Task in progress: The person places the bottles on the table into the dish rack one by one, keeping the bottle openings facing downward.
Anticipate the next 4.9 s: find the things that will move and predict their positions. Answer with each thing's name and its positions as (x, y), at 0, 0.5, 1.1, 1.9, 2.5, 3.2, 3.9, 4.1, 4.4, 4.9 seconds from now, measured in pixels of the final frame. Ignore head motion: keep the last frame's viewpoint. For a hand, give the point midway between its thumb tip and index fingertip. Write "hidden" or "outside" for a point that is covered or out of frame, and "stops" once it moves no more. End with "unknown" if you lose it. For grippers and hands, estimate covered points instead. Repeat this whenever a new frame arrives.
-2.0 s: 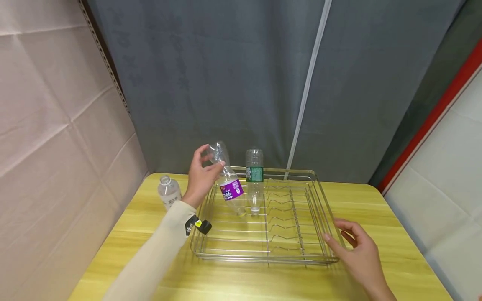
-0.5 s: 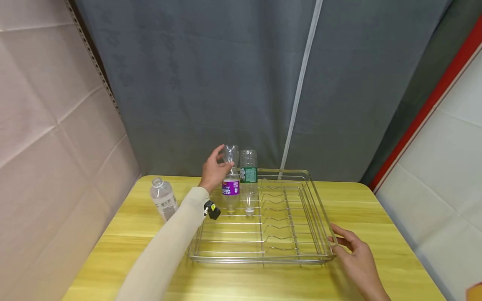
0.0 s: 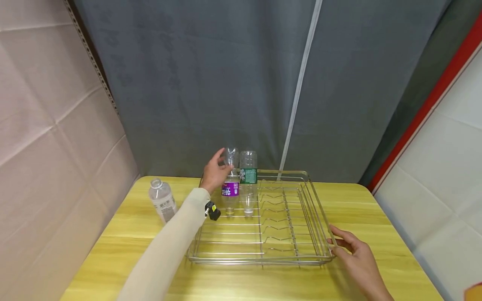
left hand: (227, 157) (228, 160) (225, 159) (224, 156) (219, 160) (179, 178) (148, 197) (147, 200) (148, 202) (158, 204)

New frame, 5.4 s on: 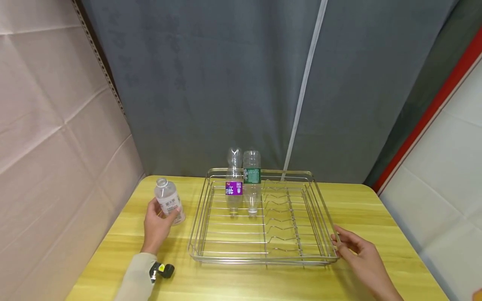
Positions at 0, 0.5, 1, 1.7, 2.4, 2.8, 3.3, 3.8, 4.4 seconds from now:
tea bottle with pink and white label: (169, 201) (167, 201) (163, 199) (169, 193) (195, 194) (216, 201) (235, 212) (248, 224) (251, 227)
left hand: (167, 203) (166, 204) (162, 201) (166, 197) (192, 200) (209, 207) (229, 218) (240, 228) (243, 232)
right hand: (336, 235) (336, 234) (339, 231) (337, 220) (320, 211) (304, 212) (287, 212) (266, 223) (260, 229)

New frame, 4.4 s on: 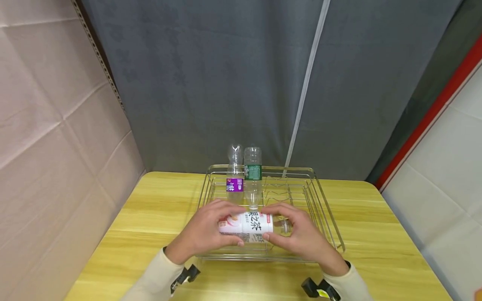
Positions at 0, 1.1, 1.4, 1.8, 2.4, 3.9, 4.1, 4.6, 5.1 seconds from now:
tea bottle with pink and white label: (252, 225) (251, 213) (250, 209) (245, 207) (240, 208) (205, 181) (203, 178) (207, 176) (212, 178)
left hand: (244, 229) (225, 200) (217, 197) (218, 197) (214, 197) (184, 171) (184, 166) (193, 158) (205, 158)
right hand: (261, 227) (271, 219) (272, 219) (267, 221) (263, 224) (305, 212) (313, 213) (326, 220) (330, 224)

